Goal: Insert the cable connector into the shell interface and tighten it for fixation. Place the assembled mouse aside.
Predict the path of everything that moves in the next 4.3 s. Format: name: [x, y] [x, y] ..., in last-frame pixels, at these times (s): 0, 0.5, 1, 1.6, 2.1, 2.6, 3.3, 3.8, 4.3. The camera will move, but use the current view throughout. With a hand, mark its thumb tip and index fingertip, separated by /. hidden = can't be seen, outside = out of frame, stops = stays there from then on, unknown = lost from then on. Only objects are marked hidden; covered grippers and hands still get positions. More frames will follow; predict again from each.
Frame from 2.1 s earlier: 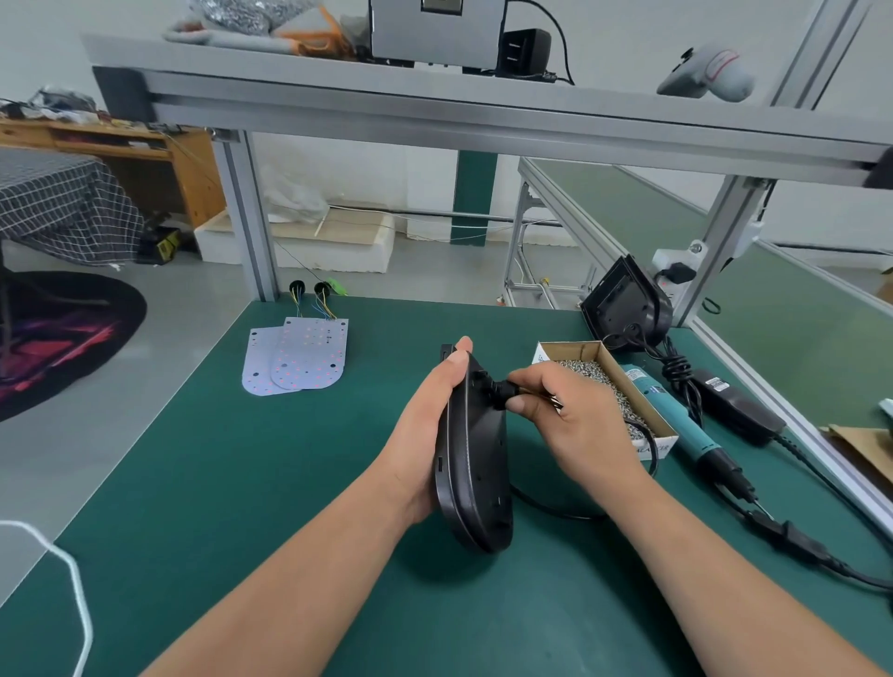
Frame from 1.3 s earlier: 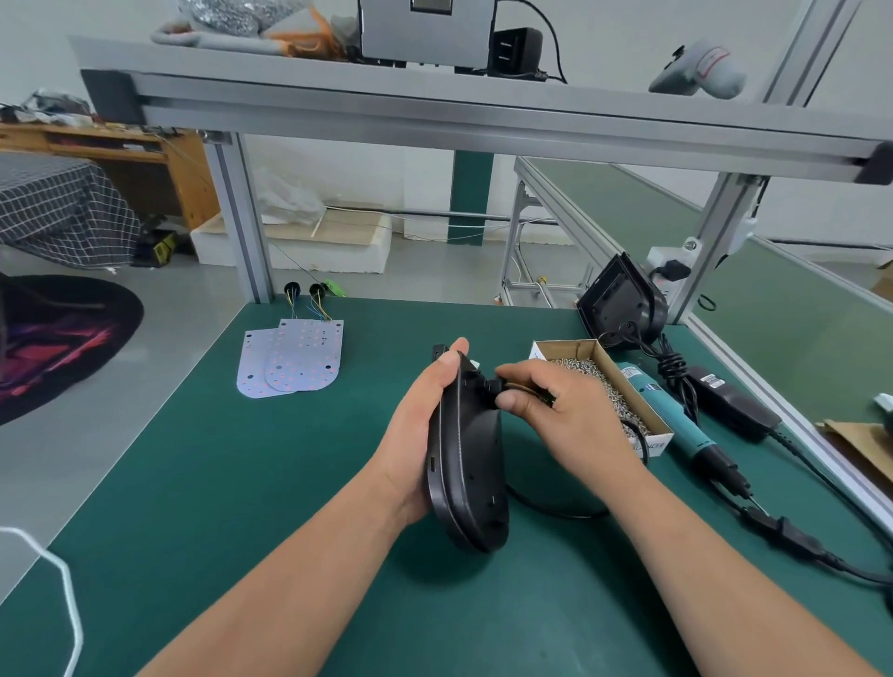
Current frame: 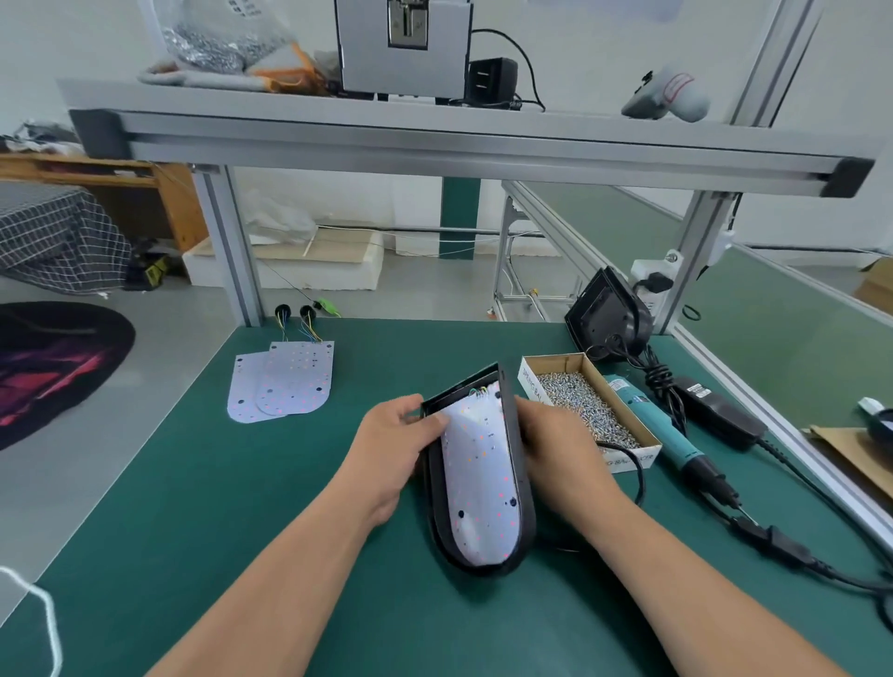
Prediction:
black mouse shell with fitted board and cable: [477, 472] [446, 446] [441, 436] [451, 463] [466, 467] [487, 433] [793, 329] outside outside
left hand: [446, 421]/[451, 410] [384, 397]/[381, 404] [382, 390]/[382, 387] [439, 404]/[446, 420] [451, 406]/[462, 408] [395, 370]/[450, 388] [429, 403]/[452, 418] stops
right hand: [501, 432]/[506, 438] [500, 520]/[490, 451] [520, 507]/[511, 476] [531, 422]/[499, 404] [491, 458]/[470, 449] [519, 428]/[500, 419] [819, 345]/[800, 344] outside outside

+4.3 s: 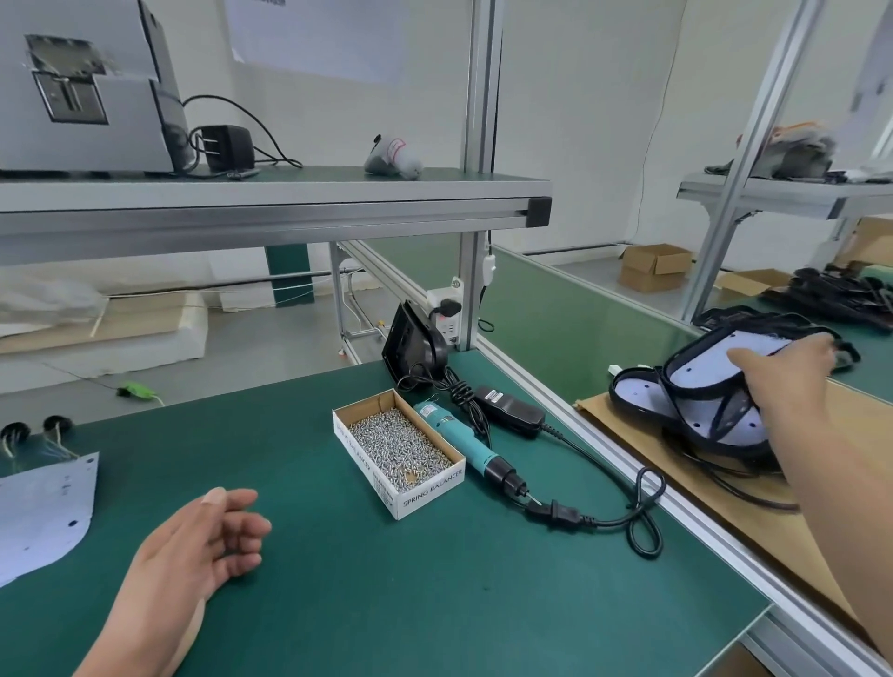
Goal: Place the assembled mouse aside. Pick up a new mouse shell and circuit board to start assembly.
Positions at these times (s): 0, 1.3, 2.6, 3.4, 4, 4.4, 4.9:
empty black mouse shell: [410, 345] [410, 345] [400, 347] [401, 341] [398, 326] [372, 340] [278, 521]
left hand: [216, 496]/[249, 503] [216, 492]/[255, 496] [216, 494]/[256, 499] [213, 493]/[254, 499] [212, 495]/[256, 501] [214, 494]/[257, 500] [217, 493]/[210, 469]
right hand: [729, 352]/[803, 349] [430, 353]/[417, 350] [430, 363]/[427, 368] [447, 367]/[430, 372] [459, 361]/[438, 368] [410, 383]/[397, 382] [302, 579]/[308, 585]

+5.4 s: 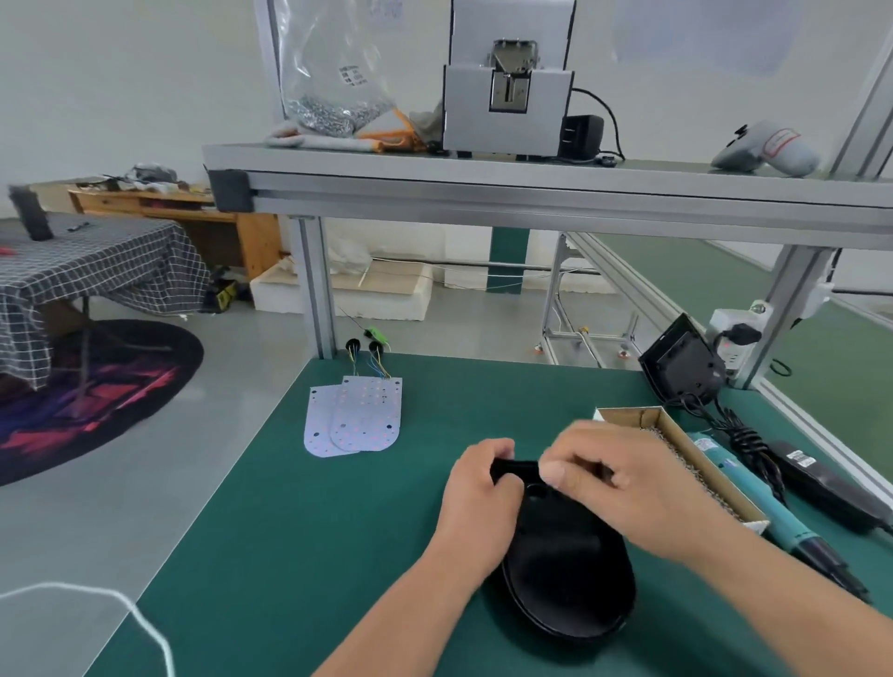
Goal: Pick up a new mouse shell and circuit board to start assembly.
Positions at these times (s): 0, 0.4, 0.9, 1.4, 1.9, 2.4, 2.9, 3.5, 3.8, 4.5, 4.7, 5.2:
empty black mouse shell: [564, 551] [555, 550] [522, 530] [572, 549] stops
white circuit board with black cable: [366, 413] [366, 413] [372, 417] [500, 394] [510, 462] [479, 427] [416, 415] [435, 425] [429, 424] [484, 439] [490, 442] [465, 417]
left hand: [507, 483]/[516, 448] [497, 483]/[511, 452] [483, 465]/[492, 443] [444, 418]/[453, 432] [487, 433]/[501, 436] [462, 411]/[487, 406] [409, 414]/[415, 403] [432, 416]/[444, 416] [428, 417]/[435, 418] [465, 415]/[492, 409] [474, 421]/[500, 422] [452, 410]/[472, 412]
right hand: [544, 465]/[547, 479] [412, 389]/[428, 394] [385, 405]/[415, 389] [522, 368]/[528, 363] [571, 384]/[561, 350] [501, 412]/[518, 427] [549, 435]/[545, 436] [590, 357]/[570, 356] [577, 404]/[557, 412] [511, 367]/[531, 389] [516, 387]/[509, 396] [584, 433]/[592, 441]

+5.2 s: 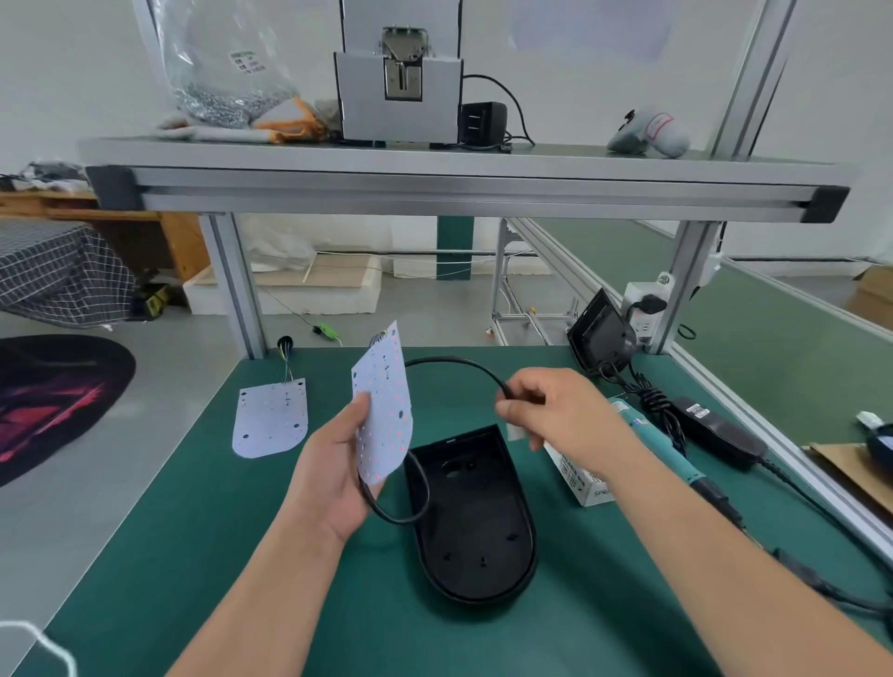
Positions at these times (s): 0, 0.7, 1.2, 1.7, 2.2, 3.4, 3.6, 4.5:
empty black mouse shell: [472, 515] [472, 515] [498, 516] [502, 513] [518, 530] [503, 529] [501, 527] [493, 482]
white circuit board with black cable: [381, 403] [396, 410] [409, 407] [414, 412] [432, 419] [452, 443] [449, 445] [434, 445]
left hand: [375, 398]/[396, 398] [384, 405]/[408, 404] [394, 401]/[427, 396] [400, 402]/[432, 397] [410, 400]/[443, 394] [434, 412]/[450, 432] [434, 413]/[450, 430] [403, 414]/[381, 444]
right hand: [501, 407]/[508, 414] [474, 453]/[473, 451] [473, 451]/[479, 444] [474, 421]/[488, 436] [499, 419]/[504, 426] [488, 401]/[499, 417] [479, 412]/[497, 420] [517, 417]/[484, 378]

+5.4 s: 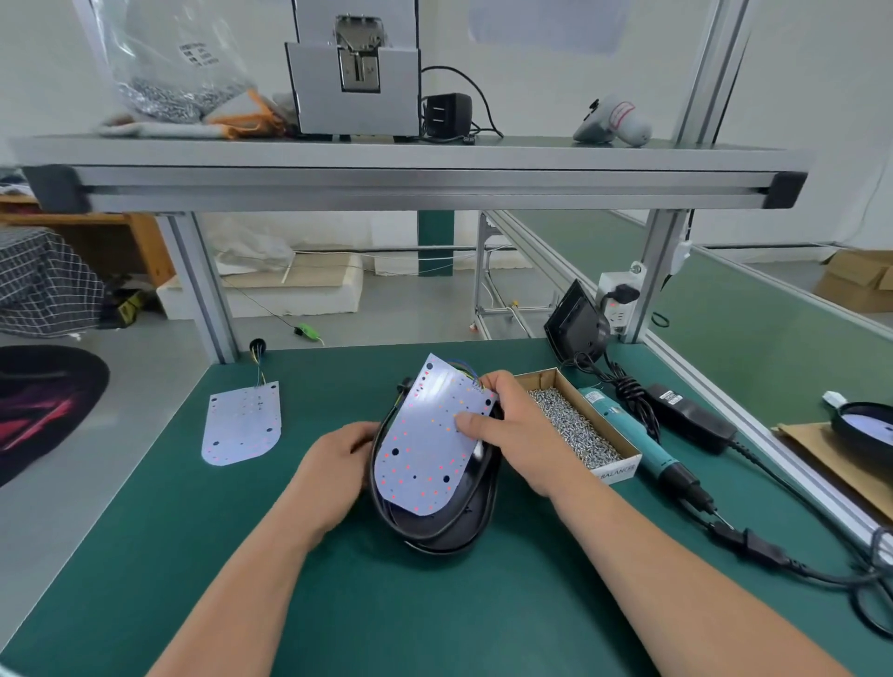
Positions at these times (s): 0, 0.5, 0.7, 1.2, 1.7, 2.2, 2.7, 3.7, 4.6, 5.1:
empty black mouse shell: [446, 484] [450, 498] [442, 488] [396, 466] [388, 487] [412, 505] [435, 496] [440, 475] [417, 473] [463, 449]
white circuit board with black cable: [431, 436] [428, 438] [433, 423] [447, 461] [459, 468] [453, 474] [464, 459] [486, 433] [481, 458] [501, 434]
left hand: [378, 443]/[400, 435] [378, 474]/[373, 476] [363, 455]/[363, 462] [357, 424]/[363, 415] [320, 409]/[348, 422] [341, 406]/[334, 434] [381, 411]/[381, 412] [371, 454]/[392, 443] [358, 395]/[324, 422] [417, 427]/[403, 406]
right hand: [457, 422]/[472, 403] [457, 418]/[472, 410] [467, 404]/[465, 390] [459, 422]/[461, 411] [454, 415]/[439, 407] [449, 414]/[431, 409] [464, 403]/[450, 393] [492, 391]/[481, 389] [485, 401]/[468, 394] [509, 387]/[495, 384]

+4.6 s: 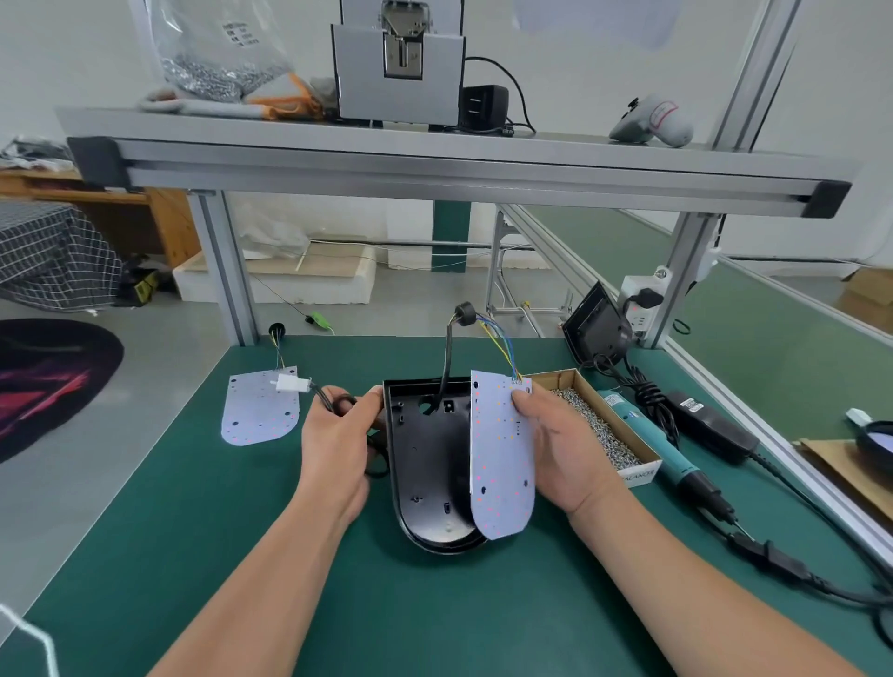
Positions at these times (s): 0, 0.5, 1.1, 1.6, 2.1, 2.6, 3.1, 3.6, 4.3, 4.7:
empty black mouse shell: [435, 465] [481, 444] [468, 459] [434, 442] [433, 436] [421, 443] [415, 442] [426, 441] [421, 452] [426, 452]
white circuit board with black cable: [501, 454] [522, 431] [507, 445] [500, 462] [499, 452] [512, 457] [528, 463] stops
left hand: [380, 383]/[345, 409] [438, 419]/[424, 397] [408, 438]/[435, 432] [389, 379]/[417, 400] [388, 396]/[390, 428] [381, 392]/[406, 398] [380, 391]/[404, 391] [387, 393]/[408, 390] [388, 400]/[409, 392] [391, 400]/[411, 392]
right hand: [508, 397]/[490, 389] [531, 384]/[517, 381] [513, 395]/[495, 391] [502, 413]/[498, 410] [496, 396]/[492, 363] [425, 395]/[420, 369] [413, 400]/[408, 382] [418, 399]/[399, 381] [410, 410]/[399, 384] [419, 411]/[401, 401]

